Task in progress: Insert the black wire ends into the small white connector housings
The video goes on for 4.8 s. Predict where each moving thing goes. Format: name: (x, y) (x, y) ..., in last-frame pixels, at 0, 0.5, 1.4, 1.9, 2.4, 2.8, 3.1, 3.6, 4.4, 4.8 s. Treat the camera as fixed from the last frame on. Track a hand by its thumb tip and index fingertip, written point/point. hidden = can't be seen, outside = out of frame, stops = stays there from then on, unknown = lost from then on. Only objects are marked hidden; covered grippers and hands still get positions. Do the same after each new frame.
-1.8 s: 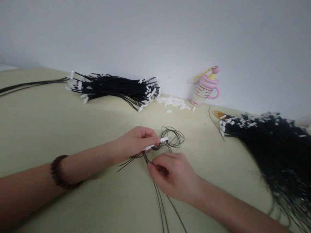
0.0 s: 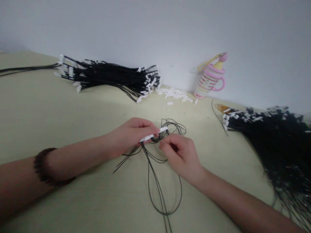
black wire harness with white connectors: (155, 137) (155, 138) (155, 138) (155, 139) (158, 142) (149, 125) (139, 111) (141, 136) (142, 117) (140, 124)
left hand: (160, 130)/(155, 140) (161, 130)/(156, 140) (161, 130)/(156, 140) (161, 132)/(156, 141) (163, 135)/(159, 143) (154, 114)/(154, 122) (143, 96)/(144, 103) (150, 118)/(141, 124) (147, 100)/(146, 108) (148, 100)/(142, 109)
right hand: (164, 145)/(166, 154) (165, 142)/(164, 152) (165, 143)/(162, 153) (165, 144)/(167, 155) (165, 145)/(167, 155) (166, 140)/(164, 143) (182, 138)/(183, 146) (167, 155)/(167, 158) (182, 144)/(189, 152) (171, 143)/(167, 147)

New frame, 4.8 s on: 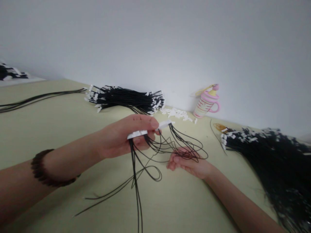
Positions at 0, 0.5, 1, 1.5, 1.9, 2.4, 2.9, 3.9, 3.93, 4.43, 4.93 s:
black wire harness with white connectors: (152, 142) (153, 183) (158, 158) (160, 157) (157, 152) (155, 152) (154, 142) (160, 171) (160, 168) (158, 150) (156, 148)
left hand: (160, 127)/(157, 133) (166, 174)/(158, 179) (167, 148)/(164, 154) (168, 145)/(165, 151) (166, 140)/(163, 148) (164, 139)/(160, 147) (161, 131)/(157, 136) (165, 166)/(158, 171) (165, 164)/(158, 169) (163, 144)/(160, 152) (161, 142)/(160, 149)
right hand: (175, 160)/(171, 163) (176, 154)/(169, 153) (182, 165)/(188, 179) (152, 174)/(156, 184) (159, 164)/(161, 170) (166, 154)/(166, 156) (175, 153)/(178, 149) (192, 142)/(191, 135) (194, 142)/(194, 135) (157, 171)/(153, 166) (158, 172)/(157, 179)

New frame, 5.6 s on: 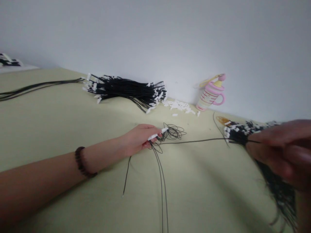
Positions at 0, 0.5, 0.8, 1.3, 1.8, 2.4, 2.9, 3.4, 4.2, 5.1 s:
black wire harness with white connectors: (158, 138) (159, 138) (161, 140) (163, 143) (163, 143) (163, 141) (162, 140) (163, 142) (163, 143) (165, 148)
left hand: (164, 132)/(164, 137) (165, 132)/(164, 136) (166, 134)/(165, 139) (169, 136)/(165, 144) (168, 136)/(165, 144) (167, 134)/(166, 141) (166, 133)/(165, 139) (168, 135)/(165, 143) (168, 136)/(166, 145) (170, 141)/(166, 149)

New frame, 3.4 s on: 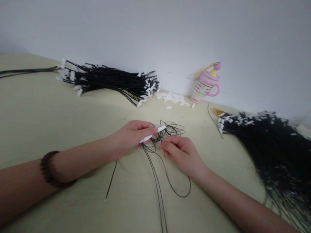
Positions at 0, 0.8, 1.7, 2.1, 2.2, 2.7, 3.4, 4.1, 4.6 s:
black wire harness with white connectors: (154, 137) (154, 138) (157, 143) (153, 133) (150, 126) (140, 154) (155, 139) (152, 137) (153, 138)
left hand: (159, 130)/(157, 139) (160, 131)/(157, 140) (162, 136)/(158, 144) (158, 124)/(156, 131) (155, 116)/(153, 123) (152, 138)/(141, 146) (161, 133)/(155, 142) (159, 128)/(156, 137) (159, 130)/(156, 138)
right hand: (164, 145)/(160, 150) (162, 145)/(157, 150) (163, 147)/(161, 154) (170, 146)/(167, 150) (178, 148)/(176, 155) (177, 150)/(174, 153) (165, 152)/(168, 158) (221, 125)/(215, 136) (271, 97)/(256, 99)

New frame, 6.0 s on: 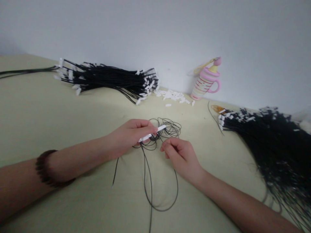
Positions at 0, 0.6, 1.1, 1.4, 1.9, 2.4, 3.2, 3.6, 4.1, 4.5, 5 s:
black wire harness with white connectors: (154, 136) (158, 144) (160, 145) (158, 143) (139, 106) (147, 161) (152, 131) (152, 131) (152, 132) (149, 126) (144, 119)
left hand: (158, 129)/(153, 137) (163, 136)/(159, 146) (164, 141)/(160, 148) (164, 137)/(159, 146) (140, 91)/(137, 94) (161, 149)/(148, 154) (157, 122)/(155, 131) (158, 122)/(155, 130) (158, 122)/(155, 132) (154, 115)/(153, 123) (148, 110)/(147, 114)
right hand: (166, 146)/(162, 153) (165, 146)/(166, 155) (165, 149)/(165, 157) (166, 146)/(163, 151) (172, 154)/(168, 157) (175, 143)/(167, 141) (162, 153)/(162, 152) (156, 152)/(156, 153) (159, 150)/(156, 145) (161, 152)/(164, 152) (171, 152)/(179, 155)

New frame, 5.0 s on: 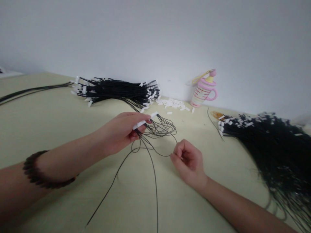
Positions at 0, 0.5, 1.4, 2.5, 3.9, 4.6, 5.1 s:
black wire harness with white connectors: (148, 126) (157, 147) (156, 143) (155, 137) (152, 136) stops
left hand: (152, 119)/(151, 122) (164, 138)/(159, 148) (161, 138)/(157, 146) (159, 133)/(154, 140) (157, 130)/(156, 135) stops
right hand: (172, 156)/(180, 158) (164, 161)/(157, 157) (155, 161)/(153, 169) (151, 152)/(152, 153) (150, 163)/(153, 164) unknown

